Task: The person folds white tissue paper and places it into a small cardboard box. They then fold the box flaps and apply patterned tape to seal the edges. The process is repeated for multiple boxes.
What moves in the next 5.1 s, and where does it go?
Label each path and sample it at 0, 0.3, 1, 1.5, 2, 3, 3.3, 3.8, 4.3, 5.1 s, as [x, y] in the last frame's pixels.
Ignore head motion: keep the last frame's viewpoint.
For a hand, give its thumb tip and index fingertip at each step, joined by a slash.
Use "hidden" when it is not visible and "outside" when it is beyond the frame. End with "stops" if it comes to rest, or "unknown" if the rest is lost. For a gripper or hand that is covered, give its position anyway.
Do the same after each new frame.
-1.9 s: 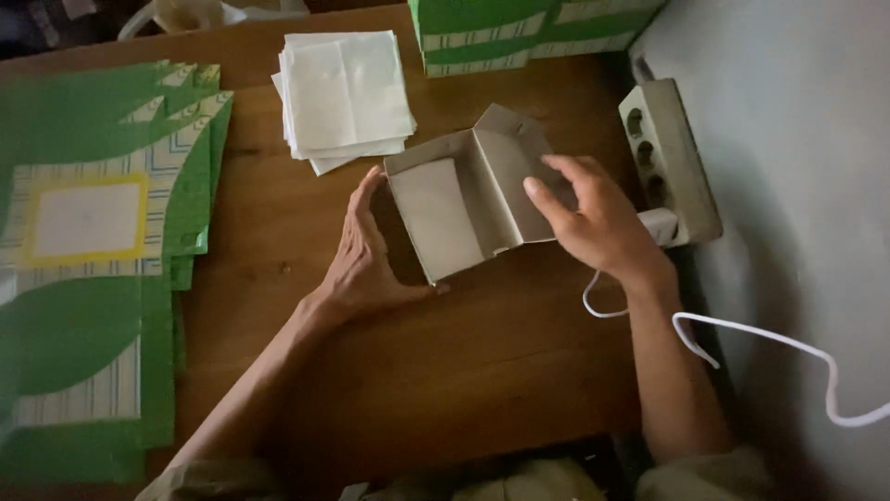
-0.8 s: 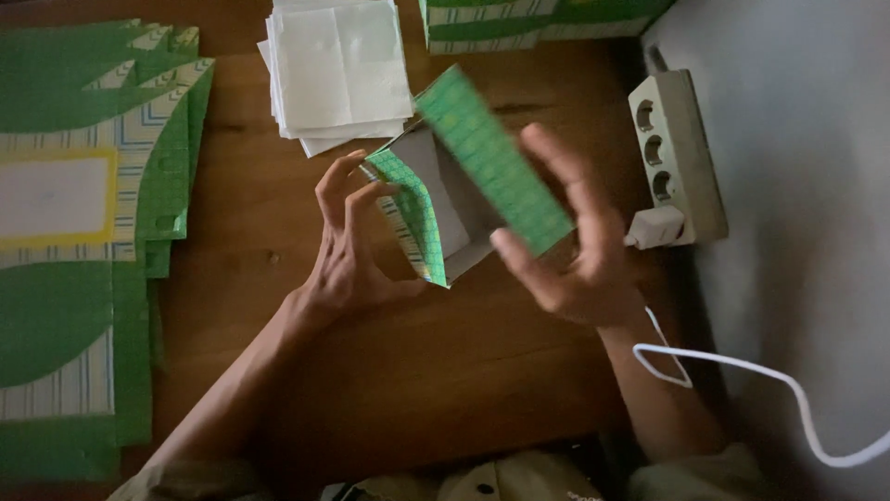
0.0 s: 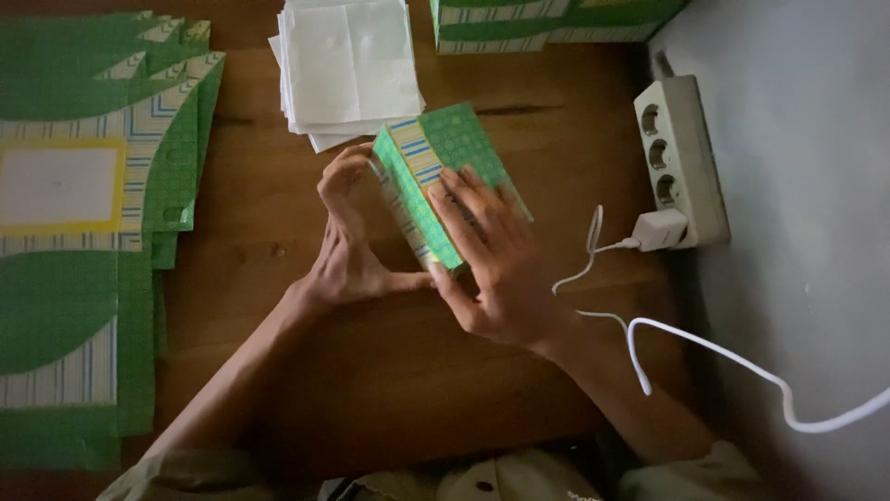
assembled green patterned cardboard box: [448, 181] [456, 198] [451, 202] [431, 167] outside outside outside outside stops
flat green patterned box blank: [58, 217] [58, 217] [58, 217] [58, 217] [58, 217] [58, 217] [58, 217] [58, 217] [58, 217] [26, 224]
left hand: [438, 274]/[363, 163] [397, 229]/[377, 167] [446, 266]/[420, 179] [428, 232]/[374, 160] [459, 52]/outside outside outside [411, 264]/[399, 208] [194, 316]/[124, 291] [81, 197]/[87, 203]
right hand: [433, 263]/[434, 194] [478, 259]/[466, 244] [472, 224]/[456, 176] [439, 266]/[429, 260] [451, 273]/[448, 287] [453, 274]/[444, 289] [455, 276]/[444, 292] [439, 266]/[426, 272] [425, 270]/[409, 294] [422, 272]/[400, 289]

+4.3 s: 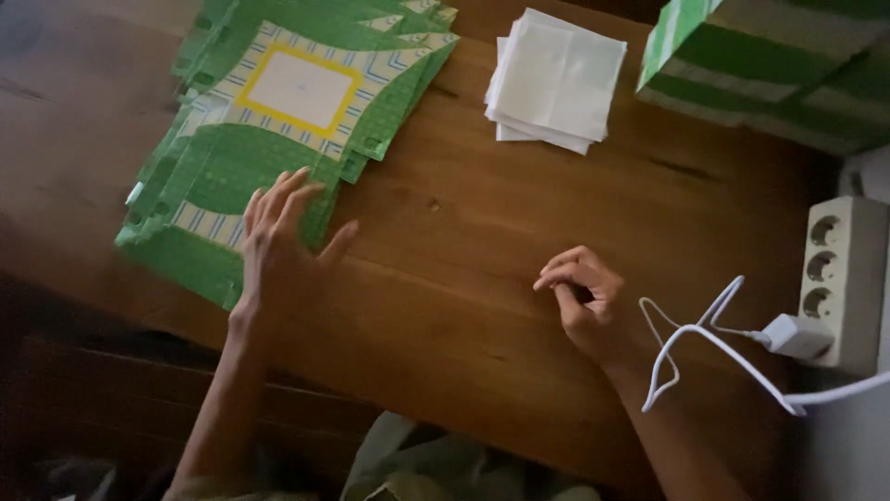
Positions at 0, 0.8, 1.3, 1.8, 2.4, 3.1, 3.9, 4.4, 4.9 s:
flat green patterned box blank: [281, 122] [262, 119] outside [461, 148] [516, 281] [515, 265] [513, 263] [516, 263] [506, 262]
left hand: [358, 231]/[325, 190] [325, 111]/[324, 117] outside [366, 18]/[369, 4] [418, 273]/[418, 225] [544, 333]/[534, 235] [472, 337]/[468, 256] [486, 308]/[485, 237] [588, 322]/[604, 249]
right hand: [555, 274]/[536, 287] [552, 274]/[532, 279] [565, 287]/[541, 286] [554, 274]/[564, 233] [640, 284]/[632, 278] [548, 276]/[557, 231] [547, 275]/[557, 231] [626, 278]/[652, 238] [628, 278]/[652, 238]

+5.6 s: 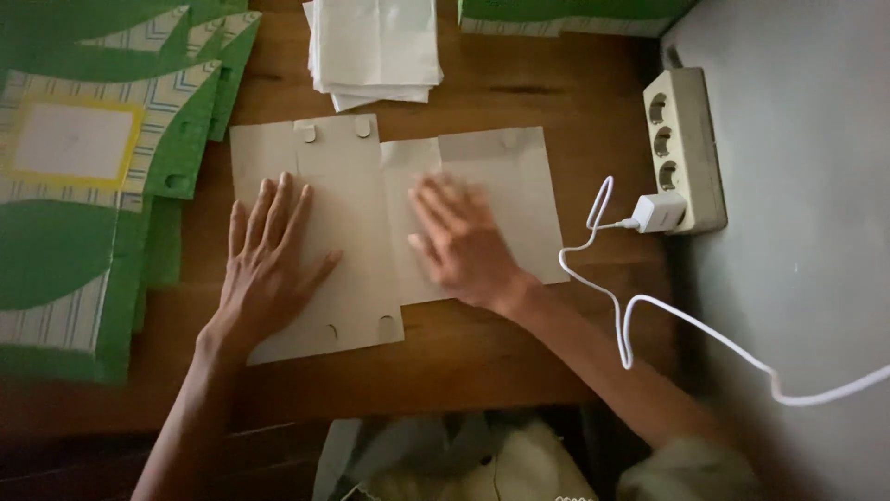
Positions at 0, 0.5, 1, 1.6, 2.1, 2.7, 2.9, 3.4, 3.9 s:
flat green patterned box blank: [389, 230] [384, 229] [386, 232] [369, 263] [360, 261] [351, 255] stops
left hand: [337, 255]/[310, 189] [337, 255]/[311, 192] [335, 257]/[311, 192] [308, 292]/[285, 221] [460, 263]/[468, 199] [465, 275]/[469, 182] [478, 280]/[466, 179] [470, 280]/[461, 180] [467, 279]/[461, 181]
right hand: [414, 238]/[411, 194] [378, 217]/[380, 167] [376, 213]/[379, 161] [514, 285]/[532, 234] [515, 280]/[521, 231] [473, 184]/[460, 150] [476, 189]/[457, 163] [479, 195]/[475, 147] [478, 282]/[481, 154]

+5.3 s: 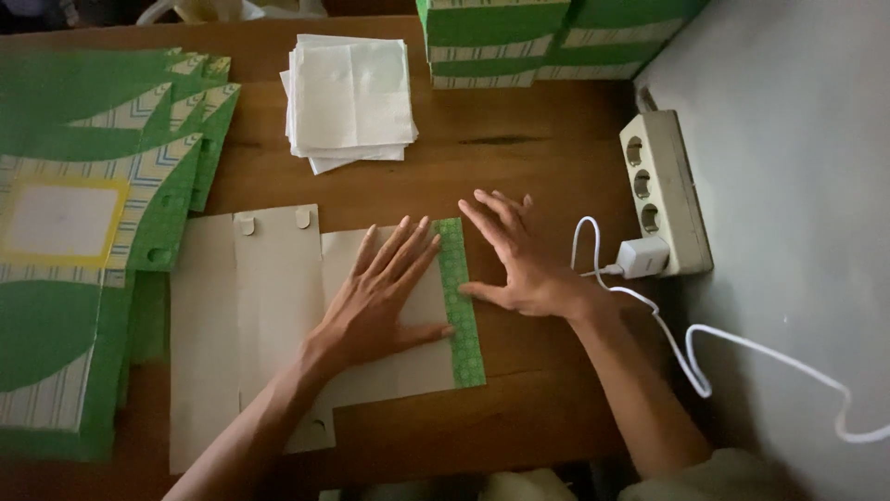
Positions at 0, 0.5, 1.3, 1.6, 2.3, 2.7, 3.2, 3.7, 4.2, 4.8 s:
flat green patterned box blank: [325, 323] [328, 321] [327, 322] [326, 322] [325, 322] [326, 323] [331, 328] [356, 336] [319, 295] [327, 322]
left hand: [450, 332]/[440, 240] [452, 339]/[440, 236] [448, 333]/[439, 239] [452, 334]/[440, 238] [452, 338]/[440, 238] [451, 334]/[441, 239] [412, 287]/[405, 214] [244, 331]/[294, 299] [97, 369]/[221, 335] [170, 305]/[158, 265]
right hand: [460, 292]/[459, 202] [459, 356]/[454, 215] [460, 252]/[462, 200] [455, 303]/[462, 209] [461, 340]/[455, 217] [458, 265]/[462, 206] [483, 327]/[443, 287] [531, 307]/[500, 246] [542, 235]/[548, 232] [484, 274]/[510, 291]

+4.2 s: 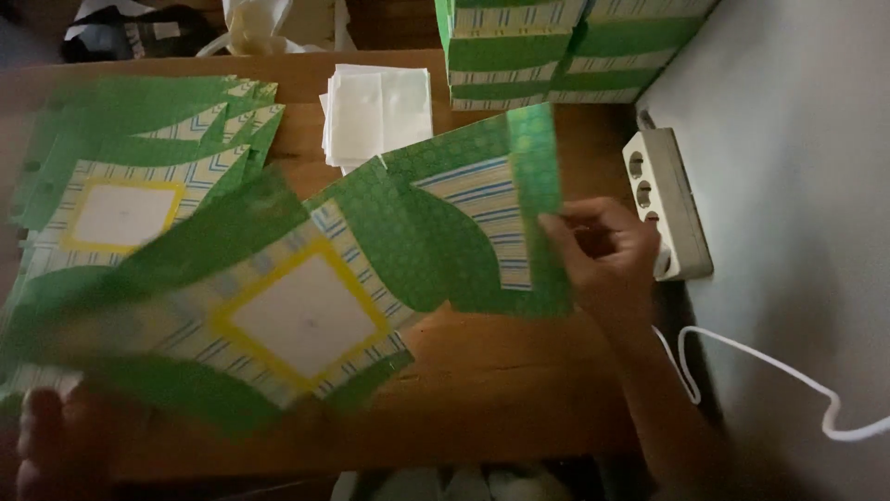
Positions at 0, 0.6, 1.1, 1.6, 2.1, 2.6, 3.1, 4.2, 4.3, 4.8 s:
flat green patterned box blank: [348, 271] [351, 306] [362, 305] [352, 293] stops
left hand: [167, 313]/[262, 303] [215, 284]/[207, 250] [410, 292]/[395, 214] [468, 303]/[456, 222] [466, 308]/[458, 232] [467, 299]/[458, 230] [471, 307]/[459, 229] [470, 303]/[461, 229] stops
right hand: [545, 222]/[551, 221] [494, 270]/[518, 285] [497, 268]/[521, 288] [470, 283]/[470, 283] [471, 242]/[473, 232] [476, 222]/[483, 219] [477, 227]/[494, 190] [481, 273]/[496, 227] [479, 261]/[494, 215] [474, 217]/[495, 184]

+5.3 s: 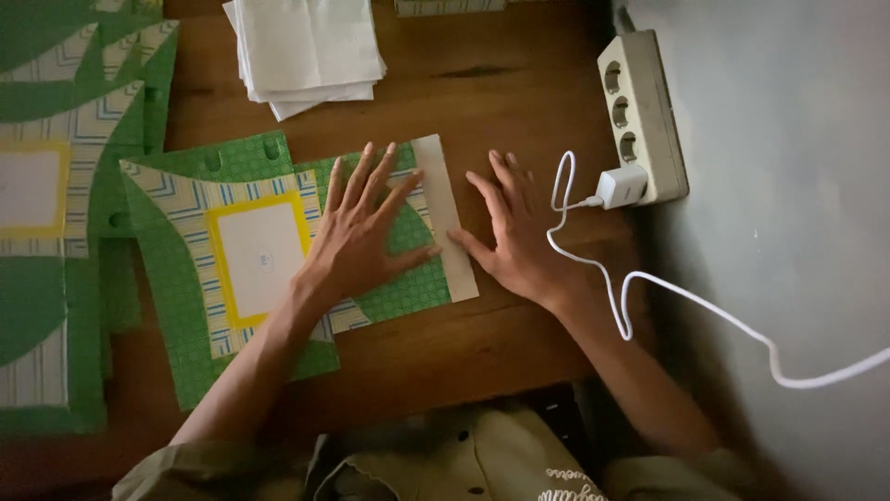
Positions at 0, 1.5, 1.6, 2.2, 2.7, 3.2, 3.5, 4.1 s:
flat green patterned box blank: [306, 250] [296, 317] [293, 286] [361, 167] [341, 159] [344, 164] [346, 165] [339, 161]
left hand: [442, 253]/[424, 172] [197, 289]/[136, 273] [151, 267]/[90, 276] [270, 144]/[204, 88] [400, 252]/[397, 191] [404, 303]/[401, 198] stops
right hand: [453, 234]/[467, 173] outside outside [395, 309]/[360, 316] [414, 299]/[387, 307] [475, 279]/[439, 268] [488, 282]/[454, 269] [460, 286]/[444, 266]

